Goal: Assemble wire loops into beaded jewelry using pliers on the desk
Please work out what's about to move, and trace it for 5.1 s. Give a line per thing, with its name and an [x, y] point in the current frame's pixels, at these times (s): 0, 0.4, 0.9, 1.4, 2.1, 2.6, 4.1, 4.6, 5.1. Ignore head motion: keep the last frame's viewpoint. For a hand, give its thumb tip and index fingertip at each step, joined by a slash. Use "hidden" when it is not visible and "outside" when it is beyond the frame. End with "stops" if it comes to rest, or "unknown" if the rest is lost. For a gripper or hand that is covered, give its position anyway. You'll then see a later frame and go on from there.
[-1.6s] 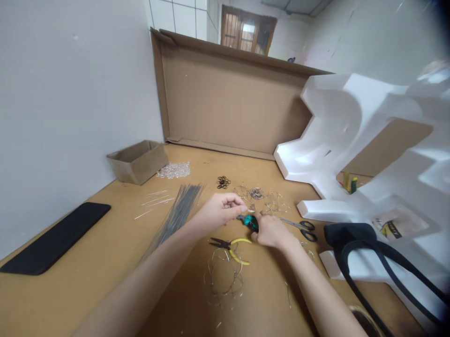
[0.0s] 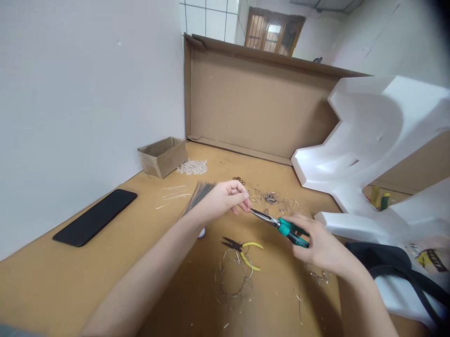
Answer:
teal-handled needle-nose pliers: [281, 225] [278, 207] [278, 206] [279, 207] [291, 210] [298, 213] [283, 222] [288, 222] [298, 232]
short silver wire piece: [250, 208] [242, 202] [243, 204] [245, 204] [256, 204] [259, 204] [253, 215] [254, 215] [268, 228]
left hand: [250, 196]/[246, 200] [242, 188]/[238, 193] [246, 193]/[241, 196] [246, 193]/[242, 197] [254, 199]/[253, 201] [256, 199]/[255, 204] [257, 212]/[249, 213] [258, 214]/[253, 210] [262, 221]/[262, 226]
right hand: [295, 244]/[279, 226] [285, 210]/[281, 194] [291, 206]/[281, 194] [293, 207]/[283, 194] [307, 215]/[294, 203] [313, 221]/[301, 213] [307, 218]/[287, 208] [310, 222]/[294, 209] [316, 240]/[309, 239]

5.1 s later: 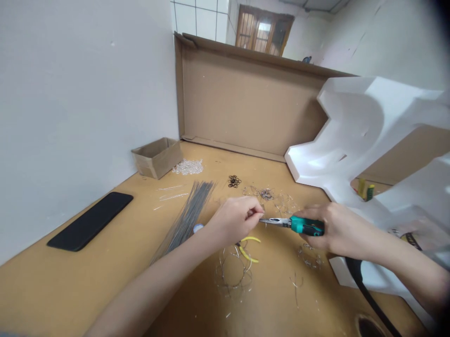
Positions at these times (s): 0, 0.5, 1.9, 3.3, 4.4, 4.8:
teal-handled needle-nose pliers: [292, 223] [288, 222] [285, 224] [275, 235] [270, 245] [270, 245]
short silver wire piece: [264, 221] [260, 213] [259, 213] [260, 209] [256, 210] [253, 222]
left hand: [259, 214]/[259, 219] [258, 212]/[252, 211] [255, 211]/[252, 215] [255, 206]/[249, 206] [249, 210]/[248, 213] [245, 223]/[243, 223]
right hand: [308, 229]/[302, 228] [307, 233]/[288, 224] [300, 234]/[289, 221] [279, 242]/[284, 237] [259, 213]/[257, 220] [259, 223]/[256, 227]

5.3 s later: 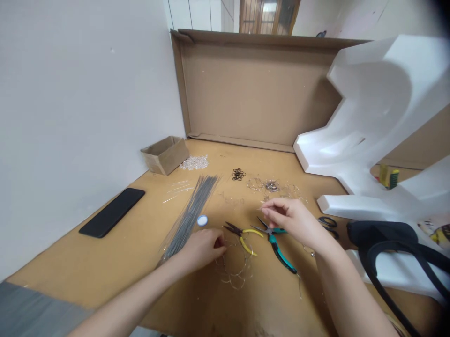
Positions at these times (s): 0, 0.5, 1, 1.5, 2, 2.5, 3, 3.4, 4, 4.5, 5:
linked silver wire loop assembly: [234, 264] [228, 265] [262, 219] [268, 217] [264, 215] [262, 216] [265, 216] [262, 216] [258, 214] [259, 217] [258, 225]
short silver wire piece: [261, 209] [260, 212] [274, 203] [277, 199] [273, 200] [270, 201] [268, 199] [271, 197] [264, 202] [267, 205] [276, 201]
left hand: [223, 248]/[221, 248] [231, 242]/[228, 245] [268, 198]/[261, 205] [269, 189]/[265, 195] [267, 187]/[267, 196] [266, 187]/[267, 196] [264, 187]/[267, 196] [261, 188]/[264, 197] [260, 186]/[262, 196] [262, 187]/[264, 197] [269, 206]/[270, 204]
right hand: [265, 211]/[262, 214] [264, 214]/[264, 219] [281, 204]/[279, 212] [285, 200]/[280, 203] [283, 201]/[275, 202] [279, 203]/[271, 206] [277, 202]/[267, 202] [279, 200]/[271, 200] [272, 204]/[264, 205] [274, 209]/[269, 213] [281, 202]/[278, 206]

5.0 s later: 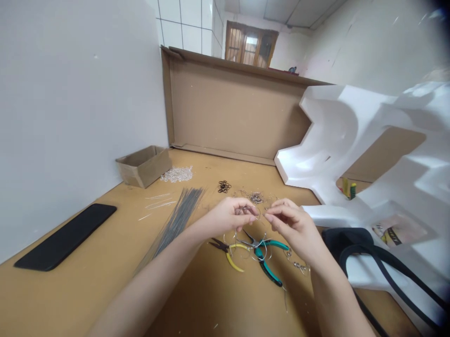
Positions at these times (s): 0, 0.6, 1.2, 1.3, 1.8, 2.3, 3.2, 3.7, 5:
linked silver wire loop assembly: [247, 240] [248, 241] [249, 241] [249, 241] [249, 243] [251, 241] [249, 246] [247, 252] [230, 211]
left hand: [257, 220]/[258, 217] [261, 228]/[257, 228] [260, 224]/[257, 225] [260, 223]/[257, 224] [260, 224]/[257, 227] [259, 224]/[256, 216] [262, 231]/[261, 233] [262, 237]/[262, 238] [235, 197]/[232, 199]
right hand: [267, 216]/[265, 219] [269, 217]/[262, 220] [269, 219]/[263, 221] [267, 220]/[263, 222] [267, 220]/[265, 222] [267, 221]/[265, 223] [267, 224]/[262, 229] [264, 227]/[262, 233] [272, 264]/[264, 241]

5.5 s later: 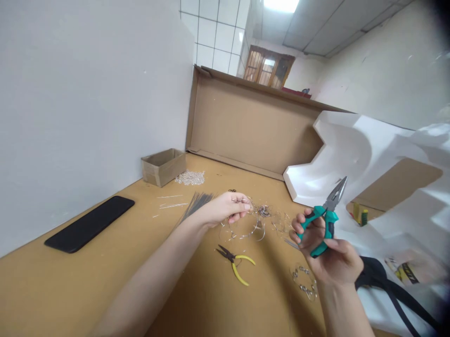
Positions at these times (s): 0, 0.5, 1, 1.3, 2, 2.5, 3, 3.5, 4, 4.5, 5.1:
teal-handled needle-nose pliers: [326, 212] [284, 225] [284, 227] [283, 229] [284, 231] [285, 233] [284, 233] [292, 229] [293, 229] [293, 229] [297, 235]
linked silver wire loop assembly: [244, 223] [243, 228] [242, 230] [242, 231] [243, 233] [242, 233] [243, 233] [252, 224] [253, 221] [251, 218] [248, 219]
left hand: [252, 207]/[248, 211] [251, 211]/[247, 214] [251, 214]/[248, 215] [251, 216]/[248, 217] [252, 217]/[249, 218] [252, 218]/[249, 220] [252, 217]/[249, 218] [255, 212]/[253, 208] [250, 208]/[249, 205] [253, 204]/[250, 205] [253, 203]/[250, 205]
right hand: [328, 228]/[300, 206] [289, 235]/[286, 216] [291, 236]/[287, 218] [290, 235]/[285, 218] [292, 235]/[287, 223] [294, 239]/[288, 225] [294, 242]/[287, 227] [302, 240]/[296, 226] [302, 240]/[297, 226] [301, 240]/[296, 227] [307, 247]/[300, 230]

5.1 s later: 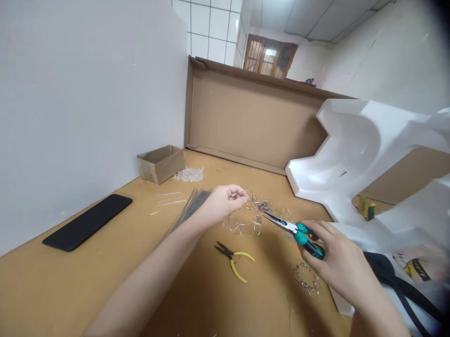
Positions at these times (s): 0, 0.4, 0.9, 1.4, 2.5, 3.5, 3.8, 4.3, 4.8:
teal-handled needle-nose pliers: [297, 231] [284, 233] [287, 227] [285, 226] [286, 228] [290, 231] stops
linked silver wire loop assembly: [244, 216] [246, 227] [251, 227] [248, 225] [249, 228] [251, 231] [248, 234] stops
left hand: [249, 199]/[246, 201] [252, 207]/[249, 209] [253, 208]/[250, 210] [252, 207]/[249, 210] [252, 208]/[250, 212] [257, 213]/[252, 217] [257, 214]/[251, 217] [253, 220]/[249, 221] [255, 220]/[251, 220]
right hand: [308, 244]/[300, 227] [296, 244]/[289, 225] [296, 237]/[293, 219] stops

